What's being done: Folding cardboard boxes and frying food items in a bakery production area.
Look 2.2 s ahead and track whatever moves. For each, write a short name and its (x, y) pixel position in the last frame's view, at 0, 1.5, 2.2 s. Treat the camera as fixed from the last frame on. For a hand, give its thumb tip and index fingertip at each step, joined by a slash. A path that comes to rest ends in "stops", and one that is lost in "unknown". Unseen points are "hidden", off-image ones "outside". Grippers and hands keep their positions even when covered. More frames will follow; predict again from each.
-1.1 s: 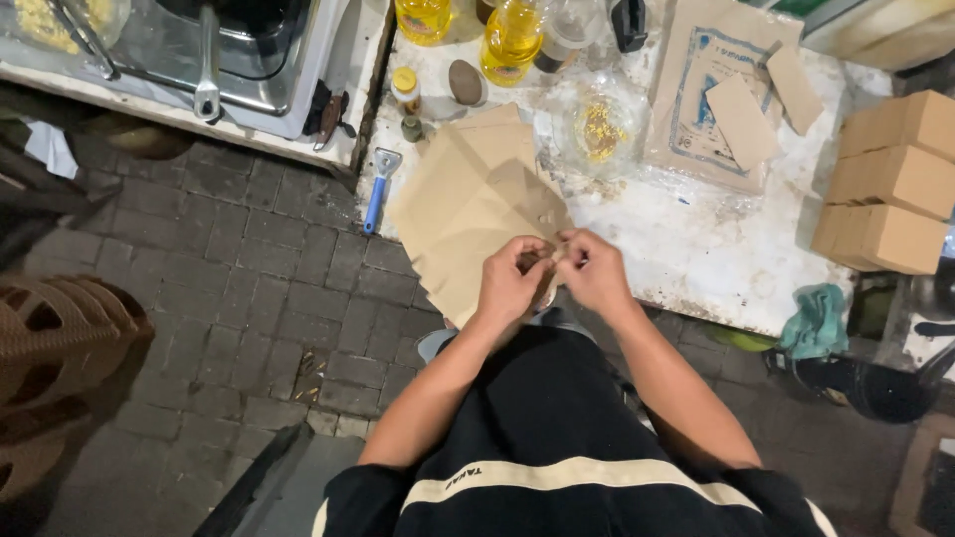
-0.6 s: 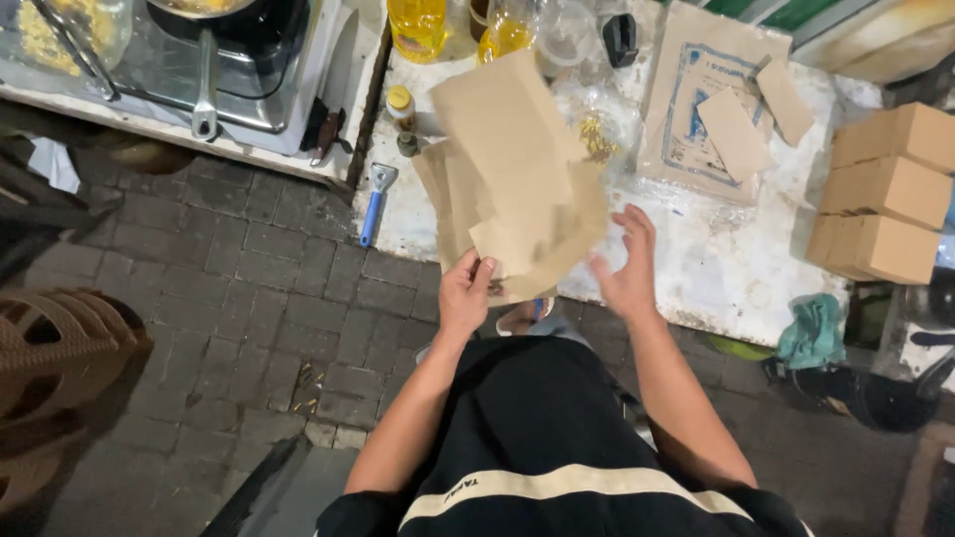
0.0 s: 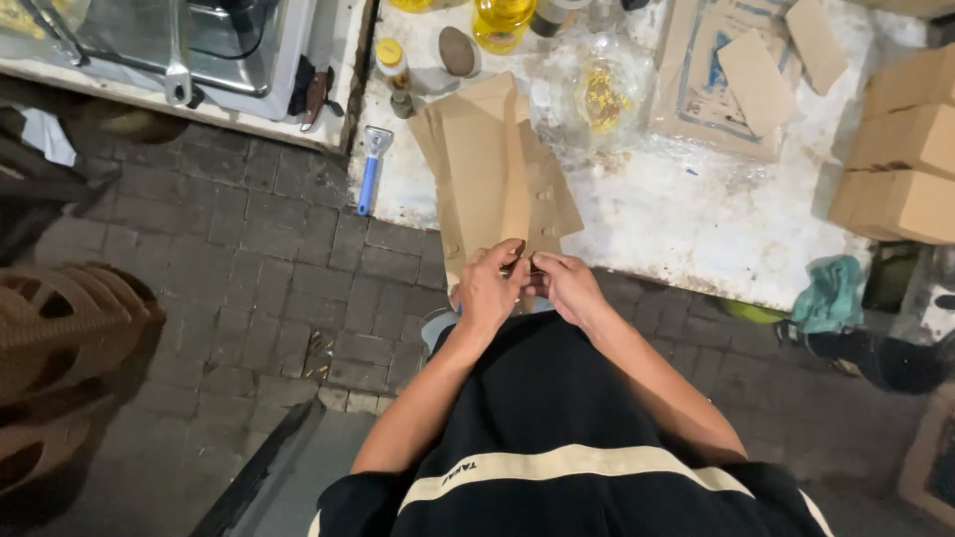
left hand: (523, 260)/(518, 242) (450, 254)/(448, 256) (455, 284)/(453, 283)
right hand: (528, 256)/(525, 255) (529, 261)/(527, 244) (593, 218)/(601, 211)

